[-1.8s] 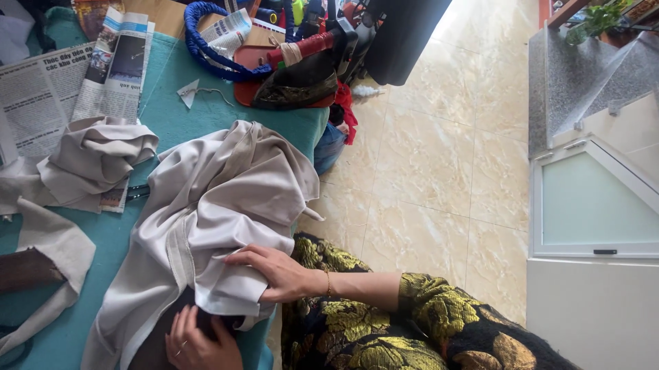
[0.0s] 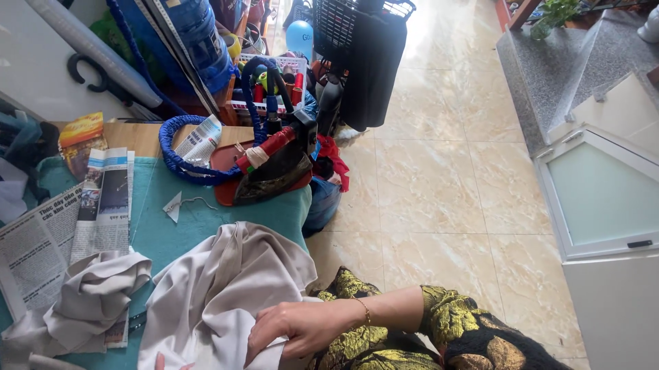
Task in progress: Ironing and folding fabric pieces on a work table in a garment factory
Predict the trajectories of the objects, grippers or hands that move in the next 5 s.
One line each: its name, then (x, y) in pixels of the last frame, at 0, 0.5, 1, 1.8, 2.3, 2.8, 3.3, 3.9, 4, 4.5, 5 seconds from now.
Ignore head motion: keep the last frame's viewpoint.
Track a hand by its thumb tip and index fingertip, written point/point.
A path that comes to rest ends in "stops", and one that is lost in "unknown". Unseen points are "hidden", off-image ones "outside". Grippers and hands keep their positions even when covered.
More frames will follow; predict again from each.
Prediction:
pale beige satin garment piece: (227, 293) (185, 359) outside outside outside outside outside outside outside outside outside
brown tailor's pressing pad: outside outside outside outside outside outside outside outside outside outside (268, 332)
right hand: (262, 359)/(246, 369) (195, 343)/(167, 365) outside outside outside outside outside outside outside (193, 358)/(199, 347) (214, 310)/(203, 298)

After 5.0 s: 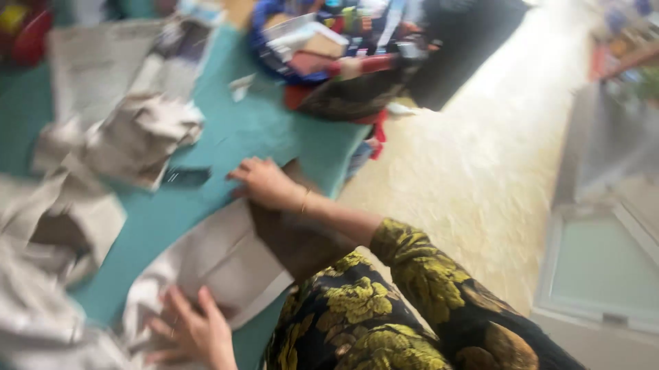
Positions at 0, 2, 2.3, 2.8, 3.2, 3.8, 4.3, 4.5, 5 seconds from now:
pale beige satin garment piece: (175, 293) (128, 355) (133, 357) (135, 360) (137, 356) outside outside outside outside
steam iron with red handle: (360, 87) (360, 87) (360, 87) (344, 81) (335, 109) (269, 199) (230, 221) (206, 243) (261, 209)
brown tailor's pressing pad: (283, 231) (255, 284) stops
left hand: (204, 293)/(171, 290) (313, 351)/(342, 295) (249, 256)/(210, 247) (230, 249)/(217, 243) (255, 262)/(224, 252) (227, 275)/(185, 278) (209, 298)/(184, 298) (211, 304)/(186, 307) (208, 305)/(177, 307)
right hand: (234, 196)/(228, 181) (208, 271)/(188, 266) (204, 258)/(174, 254) (318, 83)/(321, 73) (310, 110)/(317, 98) (262, 218)/(253, 191) (217, 243)/(216, 215) (187, 266)/(183, 232) (251, 223)/(247, 196)

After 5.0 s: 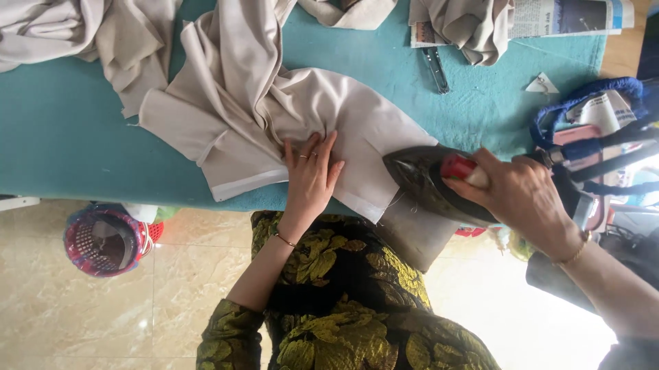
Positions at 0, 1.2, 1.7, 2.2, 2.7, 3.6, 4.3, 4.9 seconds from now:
pale beige satin garment piece: (268, 113) (268, 108) (267, 109) (273, 109) (290, 102) (268, 98) (265, 32) (293, 89)
steam iron with red handle: (458, 185) (419, 151) (424, 169) (439, 188) (528, 241) (589, 208) stops
left hand: (342, 162)/(335, 133) (344, 173)/(336, 143) (337, 166)/(332, 142) (351, 171)/(341, 135) (379, 195)/(385, 156) (352, 100)/(357, 80) unknown
right hand: (453, 185)/(481, 172) (399, 148)/(429, 126) (410, 166)/(445, 151) (425, 195)/(455, 181) (545, 237)/(549, 226) (539, 170)/(577, 144) (496, 37)/(514, 30) (378, 211)/(382, 199)

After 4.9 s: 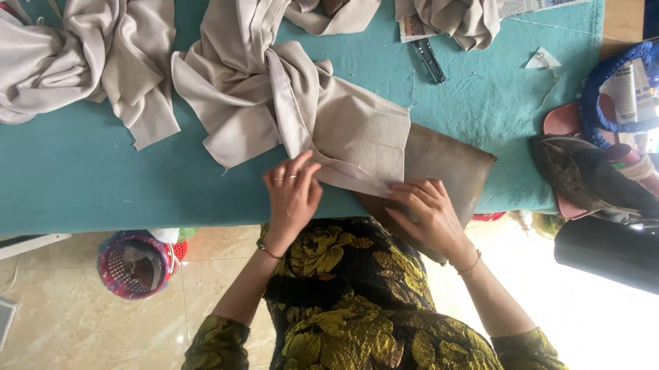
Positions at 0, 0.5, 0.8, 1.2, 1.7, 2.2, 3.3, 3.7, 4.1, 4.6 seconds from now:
pale beige satin garment piece: (288, 103) (291, 109) (289, 112) (290, 115) (275, 107) (279, 108) (291, 100) (285, 110) (284, 105) (284, 100)
steam iron with red handle: (602, 177) (602, 177) (606, 174) (573, 178) (393, 136) (432, 156) (606, 179) (606, 176) (577, 169) (577, 169)
left hand: (316, 177)/(321, 165) (383, 223)/(386, 181) (385, 227)/(392, 201) (388, 227)/(390, 216) (389, 234)/(389, 221) (385, 231)/(388, 219) (415, 228)/(422, 194) (389, 224)/(404, 194) (359, 212)/(363, 210) (359, 209)/(365, 197)
right hand: (386, 210)/(389, 197) (540, 167)/(572, 150) (596, 171)/(600, 161) (585, 166)/(590, 144) (371, 137)/(394, 109) (420, 159)/(446, 138) (635, 159)/(637, 158) (612, 137)/(637, 126) (362, 178)/(361, 146) (426, 189)/(435, 166)

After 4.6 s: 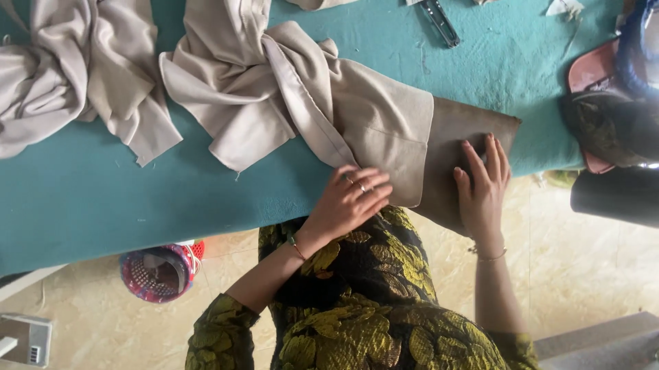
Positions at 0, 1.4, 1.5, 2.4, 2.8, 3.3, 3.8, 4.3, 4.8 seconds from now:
pale beige satin garment piece: (293, 92) (288, 82) (289, 81) (288, 94) (273, 87) (269, 105) (375, 57) (357, 55) (362, 46)
brown tailor's pressing pad: (453, 159) (450, 145) (450, 144) (442, 179) stops
left hand: (388, 199)/(393, 185) (370, 121)/(355, 118) (371, 125)/(354, 118) (311, 127)/(287, 95) (277, 131)/(279, 127) (324, 249)/(332, 238) (296, 155)/(278, 130) (265, 107)/(258, 110) (287, 131)/(289, 120)
right hand: (456, 168)/(464, 143) (408, 159)/(418, 132) (408, 159)/(418, 132) (380, 136)/(387, 107) (303, 108)/(294, 70) (303, 159)/(276, 118) (467, 23)/outside (361, 148)/(350, 111) (402, 67)/outside

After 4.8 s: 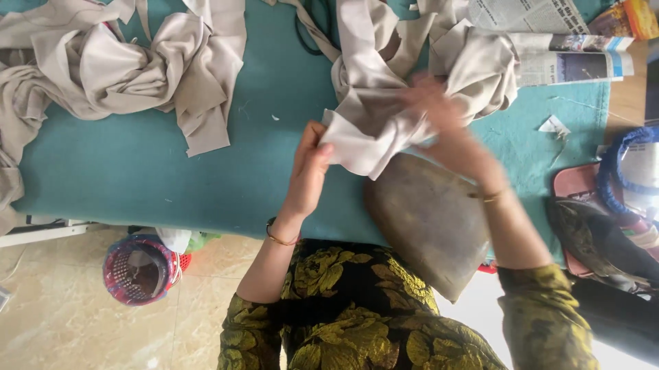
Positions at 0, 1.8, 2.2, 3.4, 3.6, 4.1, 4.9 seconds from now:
pale beige satin garment piece: (396, 103) hidden (324, 86) (358, 139) (362, 140) (359, 133) (367, 140)

